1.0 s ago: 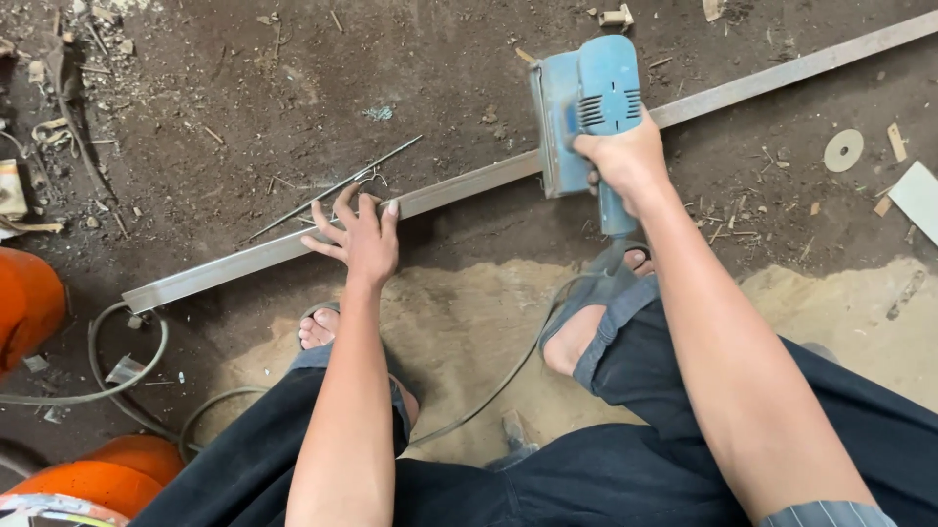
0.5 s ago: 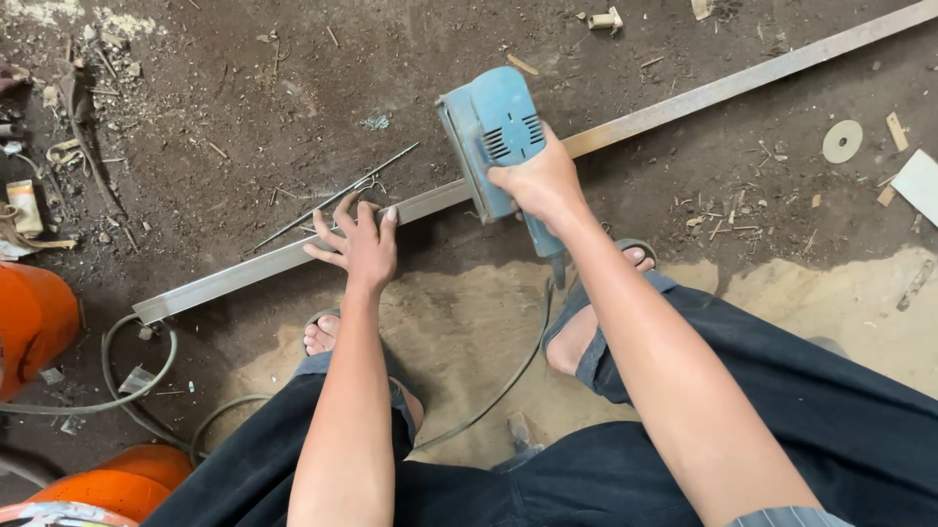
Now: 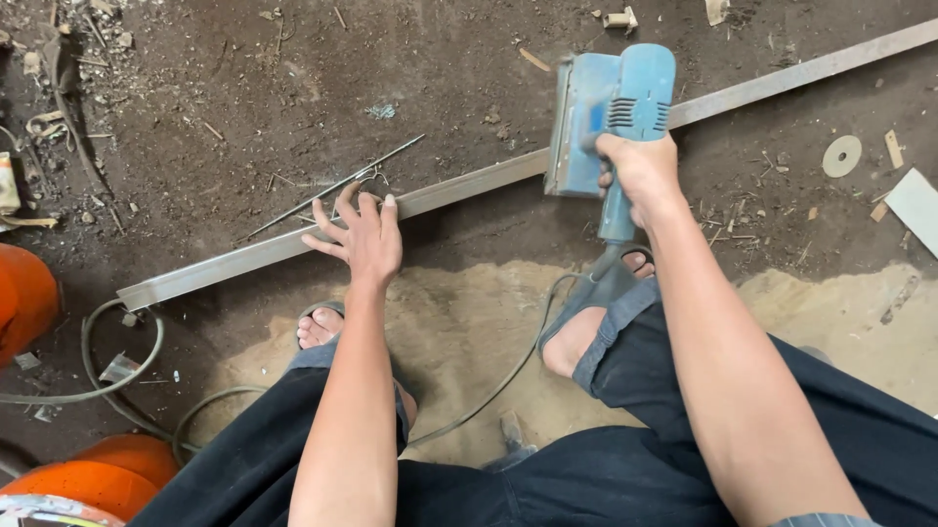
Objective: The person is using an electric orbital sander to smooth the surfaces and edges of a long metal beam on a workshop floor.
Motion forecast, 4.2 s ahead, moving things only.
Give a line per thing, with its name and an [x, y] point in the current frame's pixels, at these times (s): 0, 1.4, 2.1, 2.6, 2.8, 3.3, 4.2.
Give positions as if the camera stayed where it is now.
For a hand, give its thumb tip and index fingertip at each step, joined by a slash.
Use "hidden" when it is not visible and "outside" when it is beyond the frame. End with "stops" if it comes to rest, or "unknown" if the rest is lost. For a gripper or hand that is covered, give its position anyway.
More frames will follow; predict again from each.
blue electric orbital sander: [619, 124] [601, 124] [558, 150] [550, 160] [560, 121] [582, 132] [538, 158]
right hand: [596, 147]/[605, 140] [577, 141]/[609, 124] [542, 178]/[565, 152] [543, 192]/[561, 164] [550, 152]/[576, 109] [571, 165]/[601, 117] [532, 195]/[553, 157]

